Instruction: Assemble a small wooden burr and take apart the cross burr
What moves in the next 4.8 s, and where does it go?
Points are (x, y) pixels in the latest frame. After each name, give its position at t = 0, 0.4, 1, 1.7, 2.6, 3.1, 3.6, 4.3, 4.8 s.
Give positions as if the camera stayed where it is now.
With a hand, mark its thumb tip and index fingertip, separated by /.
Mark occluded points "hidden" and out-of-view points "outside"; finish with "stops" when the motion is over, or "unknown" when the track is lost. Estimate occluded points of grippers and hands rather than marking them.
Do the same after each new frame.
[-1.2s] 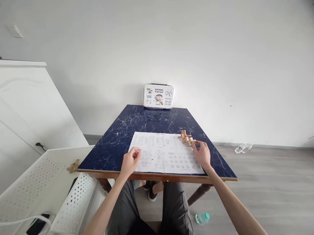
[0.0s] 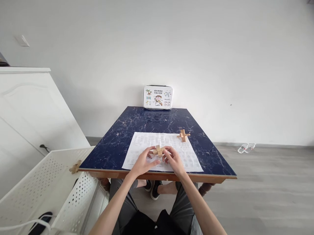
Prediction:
small light wooden burr puzzle: (158, 151) (155, 154) (155, 155) (155, 155) (154, 154) (157, 155) (157, 157) stops
right hand: (165, 151)/(162, 150) (162, 153)/(160, 153) (162, 154)/(160, 154) (161, 156)/(160, 154) (160, 155)/(158, 153) (159, 158)/(159, 157) (158, 162)/(158, 161) (159, 162)/(164, 161) (161, 162)/(165, 161)

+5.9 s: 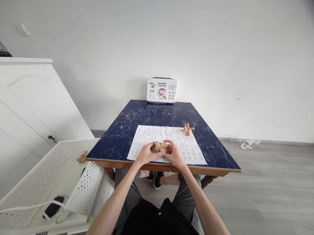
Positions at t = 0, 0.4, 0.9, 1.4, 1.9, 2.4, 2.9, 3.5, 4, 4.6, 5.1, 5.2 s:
left hand: (164, 153)/(162, 146) (159, 144)/(161, 144) (158, 144)/(158, 144) (154, 141)/(155, 144) (158, 144)/(159, 146) (159, 144)/(156, 147) (159, 144)/(156, 146) (158, 143)/(155, 145) (156, 141)/(152, 145) (157, 143)/(152, 147) (154, 142)/(154, 139) (154, 142)/(153, 137)
right hand: (162, 153)/(163, 142) (160, 151)/(162, 140) (160, 151)/(163, 140) (162, 148)/(165, 141) (162, 146)/(162, 146) (160, 150)/(164, 151) (160, 150)/(163, 151) (160, 150)/(162, 149) (164, 147)/(165, 140) (161, 151)/(162, 148) (169, 141)/(170, 140) (169, 142)/(170, 139)

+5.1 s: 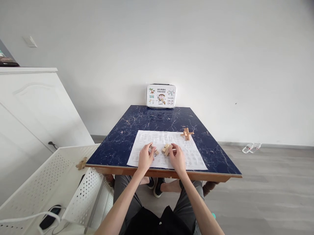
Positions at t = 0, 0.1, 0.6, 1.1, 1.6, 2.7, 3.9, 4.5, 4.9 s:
small light wooden burr puzzle: (162, 151) (161, 151) (158, 149) (159, 146) (142, 136) stops
slotted wooden cross burr slat: (187, 134) (187, 134) (187, 134) (187, 134) (187, 134) (185, 134) (163, 151) (160, 153) (160, 154)
left hand: (155, 147)/(155, 144) (155, 148)/(154, 142) (159, 153)/(155, 143) (166, 150)/(165, 144) (146, 141)/(144, 133) (139, 150)/(140, 149) (154, 152)/(154, 147) (165, 164)/(163, 145) (164, 164)/(161, 144)
right hand: (170, 147)/(170, 145) (170, 147)/(170, 144) (165, 153)/(164, 143) (170, 152)/(168, 144) (169, 151)/(166, 146) (182, 136)/(182, 134) (167, 151)/(163, 154) (167, 153)/(165, 156) (167, 152)/(165, 155)

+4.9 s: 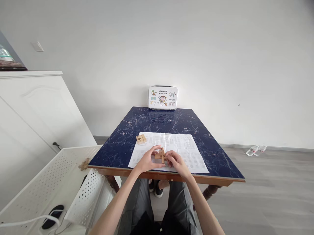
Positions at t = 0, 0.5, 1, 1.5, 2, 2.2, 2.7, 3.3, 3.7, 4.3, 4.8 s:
left hand: (165, 167)/(162, 146) (164, 166)/(161, 147) (160, 157)/(161, 151) (163, 164)/(159, 144) (165, 167)/(162, 146) (165, 167)/(162, 146) (165, 168)/(162, 147) (164, 167)/(162, 146) (164, 167)/(162, 146) (159, 154)/(160, 148) (161, 156)/(163, 150)
right hand: (168, 154)/(166, 158) (168, 153)/(166, 154) (168, 153)/(164, 154) (167, 153)/(165, 159) (168, 152)/(166, 159) (167, 153)/(167, 160) (167, 153)/(169, 162) (167, 153)/(169, 161) (168, 153)/(169, 161) (162, 160)/(161, 162) (165, 157)/(167, 164)

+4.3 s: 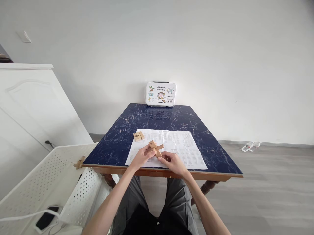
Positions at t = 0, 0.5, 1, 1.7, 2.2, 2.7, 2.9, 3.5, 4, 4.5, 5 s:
slotted wooden cross burr slat: hidden hidden hidden hidden hidden hidden hidden (150, 153) (150, 152) (149, 151) (143, 147)
left hand: (156, 151)/(158, 144) (158, 153)/(160, 147) (160, 157)/(159, 144) (162, 162)/(159, 147) (162, 162)/(159, 147) (161, 161)/(158, 146) (161, 160)/(158, 145) (158, 152)/(156, 141) (156, 149)/(156, 142) (157, 149)/(157, 143) (150, 147)/(149, 138)
right hand: (159, 157)/(159, 160) (162, 154)/(165, 161) (164, 152)/(161, 152) (163, 153)/(163, 154) (164, 153)/(164, 155) (164, 154)/(162, 155) (164, 154)/(162, 155) (162, 155)/(161, 155) (162, 155)/(160, 154) (163, 154)/(161, 153) (164, 152)/(163, 152)

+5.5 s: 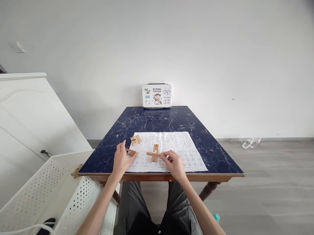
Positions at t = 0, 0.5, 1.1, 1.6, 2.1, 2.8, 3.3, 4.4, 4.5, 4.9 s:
slotted wooden cross burr slat: (155, 154) (154, 155) (152, 158) (151, 161) (151, 162) (154, 160) (153, 162) (165, 151) stops
notched wooden cross burr slat: (155, 152) (155, 152) (151, 156) (150, 156) (149, 156) (145, 163) (145, 165) (132, 158) stops
left hand: (136, 152)/(126, 140) (138, 153)/(136, 143) (156, 168)/(150, 146) (155, 167)/(150, 147) (154, 163)/(153, 150) (152, 162)/(158, 157) (152, 162)/(159, 158) (129, 158)/(132, 159) (128, 157)/(131, 158) (130, 154)/(131, 152)
right hand: (161, 155)/(160, 156) (160, 155)/(159, 156) (158, 158)/(157, 159) (158, 160)/(156, 160) (158, 161)/(156, 163) (162, 154)/(159, 158) (156, 163)/(150, 163) (168, 150)/(165, 153) stops

